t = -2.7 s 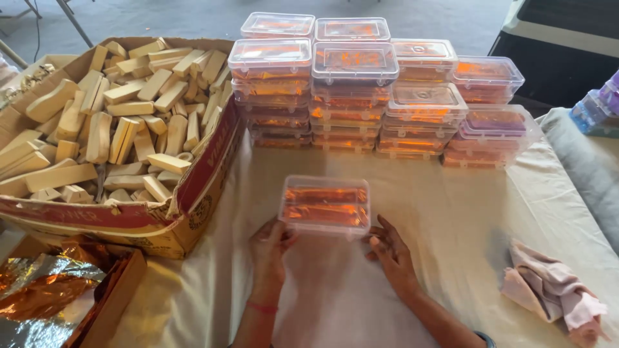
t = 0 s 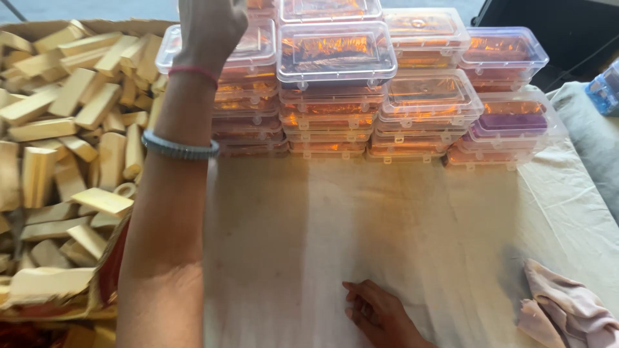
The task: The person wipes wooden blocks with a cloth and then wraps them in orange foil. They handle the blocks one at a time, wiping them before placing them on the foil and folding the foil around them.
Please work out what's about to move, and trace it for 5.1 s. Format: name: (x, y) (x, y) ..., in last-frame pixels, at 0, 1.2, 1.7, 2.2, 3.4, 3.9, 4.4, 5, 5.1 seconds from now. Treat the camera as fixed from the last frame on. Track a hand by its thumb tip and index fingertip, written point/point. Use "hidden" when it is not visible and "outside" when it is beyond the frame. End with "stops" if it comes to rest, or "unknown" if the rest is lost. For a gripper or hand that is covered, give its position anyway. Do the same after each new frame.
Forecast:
pale pink cloth: (569, 311) (569, 311) (569, 311) (569, 311) (542, 292) (537, 284) (391, 303) (393, 308) (417, 288)
slotted rectangular wooden block: (39, 176) (39, 176) (39, 176) (39, 169) (368, 277) (397, 296) (402, 277) (405, 282) (394, 293)
curved wooden handle block: (8, 176) (8, 176) hidden hidden (338, 259) stops
right hand: (351, 312)/(344, 291) (354, 308)/(349, 296) (358, 304)/(352, 292) (348, 308)/(344, 298) (517, 313)/(537, 279) (528, 290)/(532, 274) (398, 318)/(390, 296) (401, 329)/(389, 306) (414, 312)/(406, 290)

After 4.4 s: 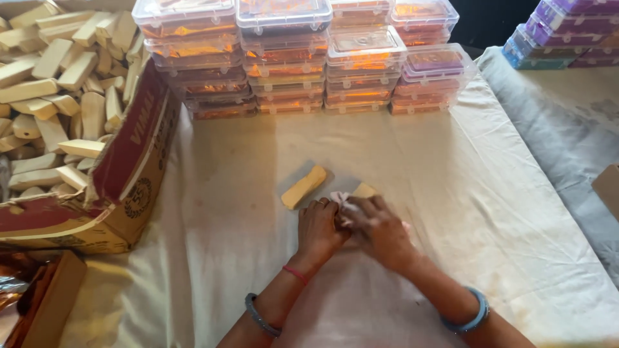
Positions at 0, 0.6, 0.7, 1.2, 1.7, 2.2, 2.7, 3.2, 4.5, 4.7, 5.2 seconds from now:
pale pink cloth: (346, 208) (348, 212) (367, 194) (370, 192) (372, 190) (353, 198) (342, 205) (334, 215) (340, 209) (358, 190) (361, 193)
slotted rectangular wooden block: (358, 197) (360, 200) (352, 210) (351, 204) (353, 220) (344, 211) (336, 217) (349, 203) (347, 200) (344, 206) (334, 201)
left hand: (350, 226)/(340, 214) (344, 232)/(338, 218) (343, 231)/(338, 217) (341, 223)/(337, 209) (342, 230)/(332, 217) (344, 225)/(330, 223) (339, 225)/(330, 209) (340, 226)/(329, 215) (348, 221)/(338, 210) (349, 222)/(338, 202) (342, 213)/(332, 197)
right hand: (354, 223)/(346, 206) (357, 231)/(346, 213) (367, 217)/(359, 200) (376, 206)/(368, 191) (378, 198)/(373, 183) (364, 216)/(351, 201) (353, 223)/(341, 207) (349, 234)/(333, 219) (360, 222)/(343, 207) (371, 210)/(359, 192) (375, 209)/(362, 193)

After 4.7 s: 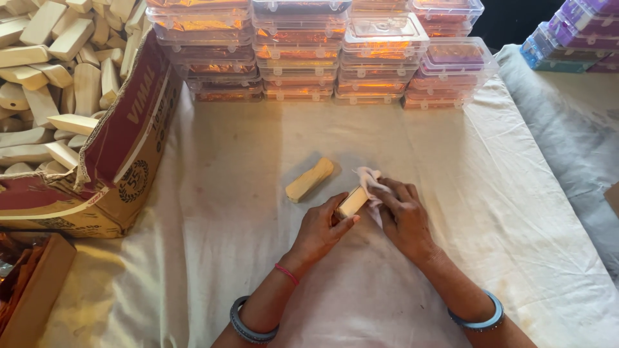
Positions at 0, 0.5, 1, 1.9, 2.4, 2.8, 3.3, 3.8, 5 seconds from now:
pale pink cloth: (370, 186) (374, 189) (356, 195) (363, 188) (366, 187) (389, 192) (387, 182) (352, 208) (349, 219)
slotted rectangular wooden block: (354, 201) (345, 196) (344, 207) (346, 203) (345, 205) (363, 201) (361, 201) (362, 191) (359, 199)
left hand: (358, 218)/(347, 197) (353, 209)/(342, 191) (355, 215)/(346, 200) (347, 216)/(337, 186) (338, 206)/(341, 196) (344, 208)/(351, 195) (363, 227)/(357, 192) (355, 218)/(353, 197) (359, 229)/(356, 200)
right hand: (382, 206)/(370, 187) (386, 206)/(375, 188) (372, 216)/(351, 201) (363, 215)/(355, 191) (367, 212)/(359, 189) (384, 196)/(385, 180) (391, 200)/(387, 174) (364, 222)/(352, 206) (361, 241)/(347, 227)

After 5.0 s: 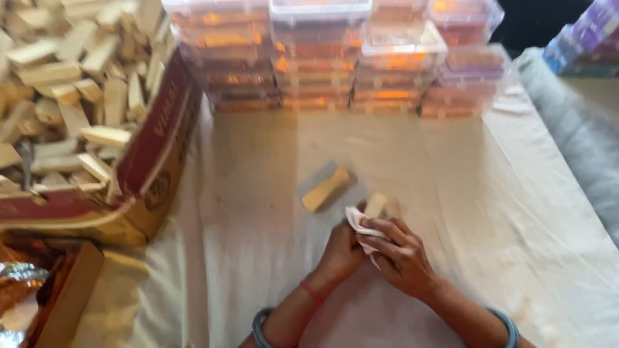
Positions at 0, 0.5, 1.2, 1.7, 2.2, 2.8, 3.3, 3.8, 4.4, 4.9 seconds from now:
pale pink cloth: (363, 229) (374, 216) (396, 212) (367, 221) (386, 209) (379, 232) (376, 220) (378, 214) (383, 213) (370, 244)
slotted rectangular wooden block: (372, 209) (361, 224) (366, 216) (363, 215) (360, 214) (365, 206) (355, 220) (359, 235) (359, 231) (355, 232)
left hand: (373, 239)/(370, 210) (346, 204)/(372, 216) (373, 222)/(371, 209) (373, 240)/(370, 230) (364, 218)/(366, 219) (355, 211)/(364, 213) (344, 205)/(357, 209) (353, 214)/(368, 211) (353, 210)/(370, 223) (342, 208)/(360, 214)
right hand: (376, 252)/(361, 238) (388, 231)/(376, 209) (405, 218)/(394, 207) (381, 244)/(364, 228) (400, 224)/(390, 203) (366, 239)/(371, 209) (384, 233)/(381, 214) (385, 233)/(377, 207) (387, 232)/(379, 202) (366, 268)/(365, 234)

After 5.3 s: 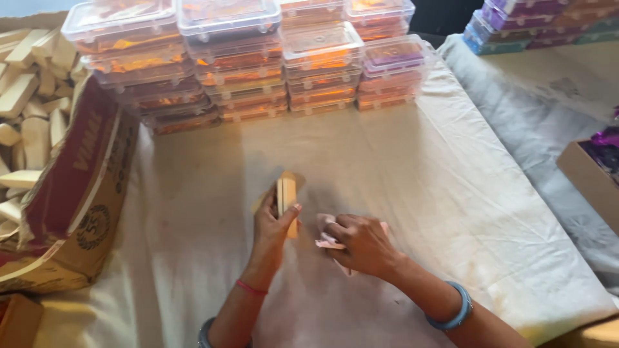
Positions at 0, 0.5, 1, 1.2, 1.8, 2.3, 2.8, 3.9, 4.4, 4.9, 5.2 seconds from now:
pale pink cloth: (332, 237) (372, 236) (346, 208) (351, 197) (308, 230) (329, 198) (333, 194) (322, 206) (337, 197) (328, 201) (325, 201)
slotted rectangular wooden block: (287, 203) (404, 177) (394, 182) stops
curved wooden handle block: (266, 198) (266, 198) (290, 187) (308, 209) (318, 209) (313, 215) (314, 206) (308, 209) (315, 204) (304, 199) (306, 202)
left hand: (296, 201)/(289, 182) (402, 186)/(406, 168) (294, 206)/(276, 183) (302, 225)/(295, 195) (305, 237)/(287, 184) (306, 238)/(290, 185) (307, 214)/(306, 209) (313, 226)/(307, 197) (313, 225)/(307, 198) (305, 211)/(295, 199) (301, 207)/(300, 198)
right hand: (323, 252)/(330, 235) (326, 259)/(330, 252) (340, 224)/(338, 205) (350, 205)/(344, 184) (316, 244)/(299, 220) (339, 217)/(327, 193) (340, 206)/(329, 182) (329, 224)/(319, 200) (341, 211)/(333, 184) (337, 213)/(325, 186) (338, 215)/(322, 189)

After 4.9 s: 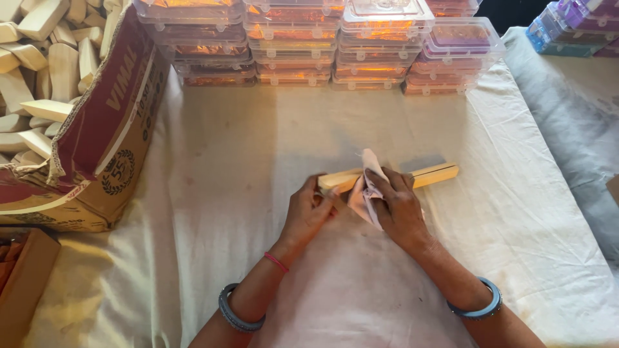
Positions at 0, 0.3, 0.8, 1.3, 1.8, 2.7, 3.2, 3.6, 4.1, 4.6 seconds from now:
pale pink cloth: (368, 187) (364, 186) (364, 203) (361, 199) (363, 188) (334, 217) (331, 222) (346, 223) (351, 207) (347, 215)
curved wooden handle block: (343, 180) (344, 184) (337, 190) (346, 206) (338, 213) (336, 201) (334, 195) (325, 196) (337, 213) (330, 198)
left hand: (343, 192)/(332, 178) (338, 188)/(335, 179) (344, 198)/(338, 181) (350, 216)/(350, 196) (328, 183)/(357, 200) (307, 178)/(338, 165) (303, 175)/(336, 165) (309, 176)/(333, 180) (333, 188)/(357, 190) (322, 182)/(337, 177)
right hand: (374, 200)/(368, 171) (375, 203)/(364, 174) (378, 216)/(364, 195) (363, 222)/(355, 195) (364, 214)/(359, 182) (342, 238)/(329, 221) (346, 237)/(337, 215) (360, 235)/(348, 221) (344, 217)/(349, 190) (336, 232)/(342, 195)

